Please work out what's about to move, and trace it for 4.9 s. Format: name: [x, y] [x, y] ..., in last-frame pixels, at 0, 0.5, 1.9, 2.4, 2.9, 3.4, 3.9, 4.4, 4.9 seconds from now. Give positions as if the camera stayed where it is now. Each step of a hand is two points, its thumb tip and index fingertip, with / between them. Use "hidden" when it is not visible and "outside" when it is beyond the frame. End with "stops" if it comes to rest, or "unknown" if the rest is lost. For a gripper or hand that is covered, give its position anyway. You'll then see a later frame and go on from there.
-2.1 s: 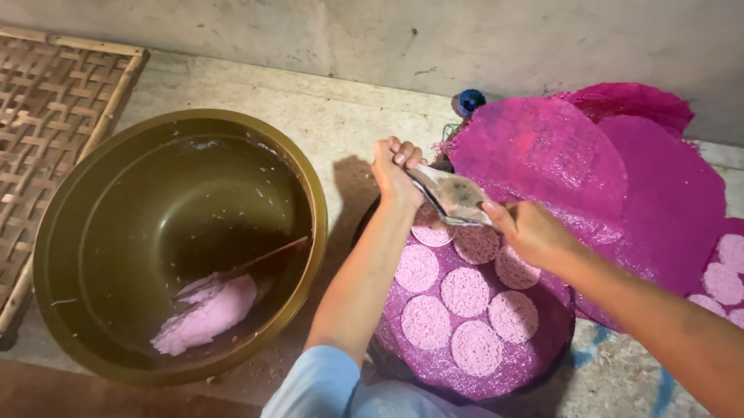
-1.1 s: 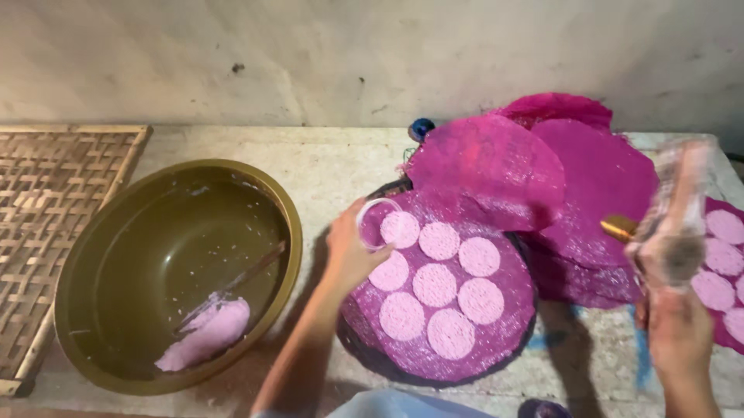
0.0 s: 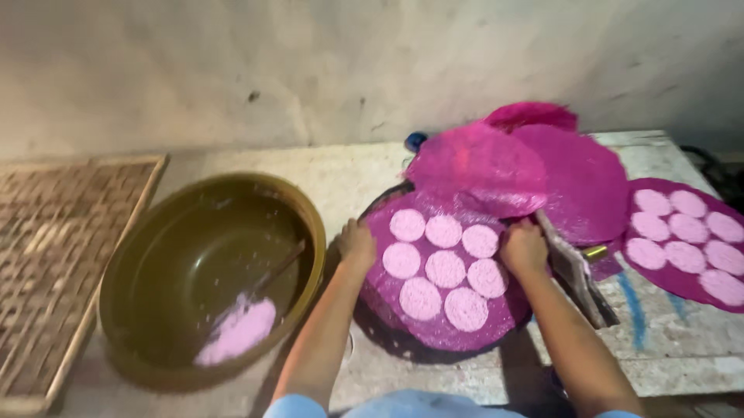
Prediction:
wooden dough press with brass nozzle: [574, 268] [574, 268] [574, 268] [574, 268] [574, 268] [574, 268] [567, 242] [424, 331] [259, 401]
white plastic ring mold: [345, 346] [345, 346] [345, 346] [345, 346] [345, 346] [338, 289] [411, 269] stops
magenta mesh mat with eight dough discs: [444, 271] [437, 256] [719, 288] [702, 277] [702, 277] [702, 277] [702, 277] [702, 277] hidden
pink mesh mat with faded print: [477, 171] [477, 171] [477, 159] [502, 170] [505, 169] [434, 247] [434, 231] stops
left hand: [372, 234]/[360, 222] [366, 217]/[359, 214] [532, 213]/[524, 181] [547, 207]/[534, 193] [378, 333]/[351, 316] [345, 320]/[343, 314] [413, 296]/[413, 270] [442, 350]/[441, 293] [257, 370]/[285, 339]
right hand: [502, 230]/[508, 228] [501, 220]/[505, 217] [660, 205]/[666, 193] [546, 164]/[540, 162] [565, 166]/[552, 146] [495, 260]/[493, 237] [574, 269]/[603, 250] [483, 354]/[471, 308] [270, 381]/[288, 364]

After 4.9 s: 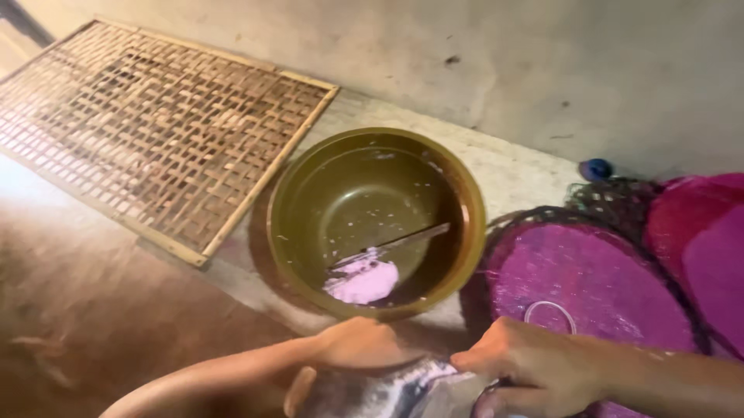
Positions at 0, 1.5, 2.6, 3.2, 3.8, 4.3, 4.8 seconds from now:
wooden dough press with brass nozzle: [407, 392] [287, 196] [268, 196] [321, 247] [318, 213] [344, 229] [327, 214]
long wooden spatula: [389, 245] [400, 176] [408, 248] [413, 298] [450, 267] [423, 231] [424, 229]
lump of pink dough: [364, 282] [364, 282] [364, 282] [377, 276] [343, 257] stops
left hand: [404, 356]/[438, 342] [293, 223]/[300, 208] [285, 223]/[287, 210] [313, 228]/[311, 209] [329, 214]/[313, 172] [357, 233]/[368, 216] [334, 221]/[338, 192]
right hand: [477, 409]/[476, 389] [422, 195]/[402, 164] [441, 261]/[419, 238] [408, 314]/[409, 304] [465, 271]/[456, 260] [375, 246]/[370, 234] [373, 231]/[364, 214]

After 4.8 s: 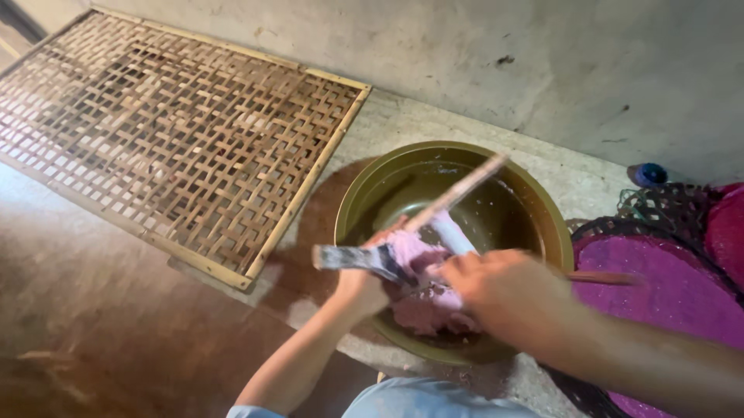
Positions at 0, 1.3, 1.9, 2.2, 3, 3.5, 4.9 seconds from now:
wooden dough press with brass nozzle: [403, 255] [377, 228] [387, 244] [409, 253] [362, 211] [377, 202] [339, 204]
long wooden spatula: [523, 276] [514, 257] [508, 271] [504, 282] [505, 239] [458, 252] [468, 301]
left hand: [412, 263]/[414, 231] [397, 232]/[401, 219] [378, 217]/[404, 201] [418, 269]/[419, 218] [381, 209]/[368, 180] [394, 211]/[385, 183] [366, 224]/[325, 175]
right hand: [473, 285]/[458, 263] [562, 278]/[520, 238] [527, 283]/[509, 256] [460, 285]/[448, 261] [525, 258]/[499, 232] [469, 273]/[454, 258] [487, 313]/[465, 291]

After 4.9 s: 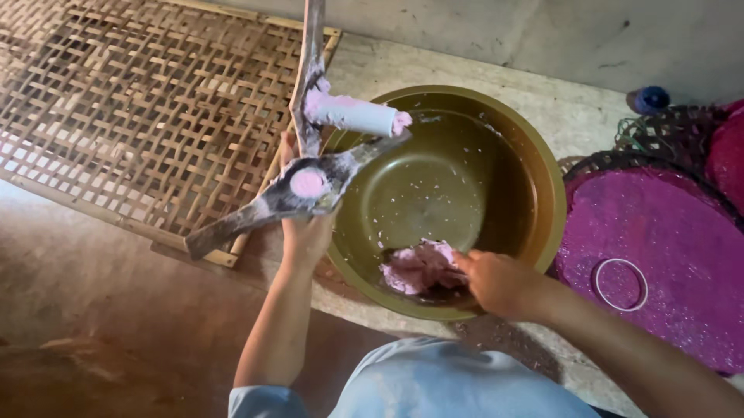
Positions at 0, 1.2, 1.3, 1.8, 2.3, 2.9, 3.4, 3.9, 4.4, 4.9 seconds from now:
wooden dough press with brass nozzle: [310, 176] outside outside outside [685, 275] [718, 288] outside [732, 289] [712, 278] [705, 289]
left hand: [340, 195]/[293, 146] outside outside [626, 222]/[651, 212] [571, 205]/[590, 204] [572, 188]/[574, 178] [684, 233]/[731, 199] [636, 221]/[651, 214] [614, 205]/[632, 209] [609, 216]/[632, 216]
right hand: [476, 277]/[453, 255] outside outside outside outside/[736, 341] outside outside outside outside/[731, 319] outside

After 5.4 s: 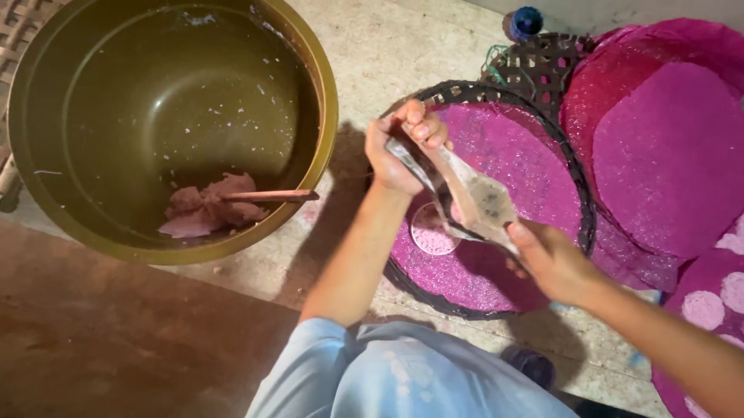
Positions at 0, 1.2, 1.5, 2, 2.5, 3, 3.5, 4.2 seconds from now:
wooden dough press with brass nozzle: [471, 203] [523, 193] [477, 155] [468, 146] [454, 155] [468, 140] [580, 173] [560, 284]
white plastic ring mold: [435, 229] [435, 229] [435, 229] [435, 229] [435, 229] [435, 229] [448, 186] [471, 133]
left hand: [389, 117]/[414, 127] [437, 118]/[469, 86] [373, 74]/[395, 93] [378, 86]/[389, 102] [366, 79]/[379, 101] [376, 70]/[390, 89] [459, 213]/[436, 153] [535, 325]/[564, 237]
right hand: [517, 227]/[503, 251] [580, 223]/[521, 241] [520, 164]/[527, 215] [505, 155]/[529, 188] [491, 160]/[504, 196] [499, 149]/[509, 172] [612, 226]/[564, 219] [583, 339]/[591, 297]

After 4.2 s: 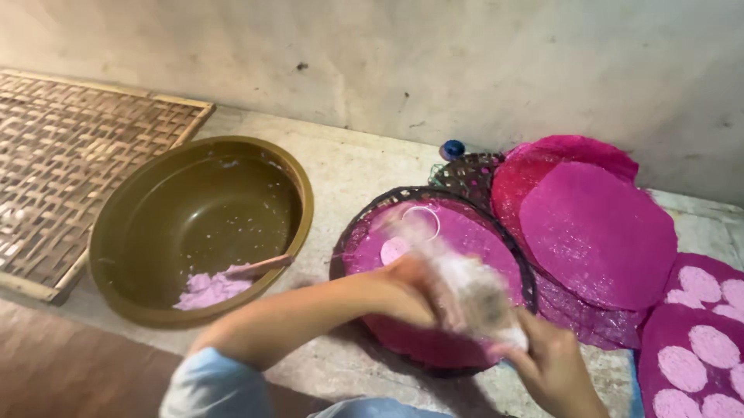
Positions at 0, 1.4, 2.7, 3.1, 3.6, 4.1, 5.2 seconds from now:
wooden dough press with brass nozzle: [474, 302] [96, 227] [151, 234] [147, 231] [124, 192] [133, 195] [138, 224]
long wooden spatula: [253, 268] [256, 266] [245, 225] [223, 222] [211, 251] [243, 218] [223, 213]
left hand: [456, 334]/[469, 263] [128, 238]/[116, 219] [159, 253]/[162, 216] [152, 235]/[150, 205] [135, 197]/[120, 179] [144, 187]/[111, 159] [158, 228]/[140, 184]
right hand: [499, 348]/[507, 318] [234, 260]/[238, 253] [213, 223]/[220, 221] [157, 237]/[150, 225] [200, 256]/[199, 245] [220, 230]/[221, 214] [189, 213]/[199, 210]

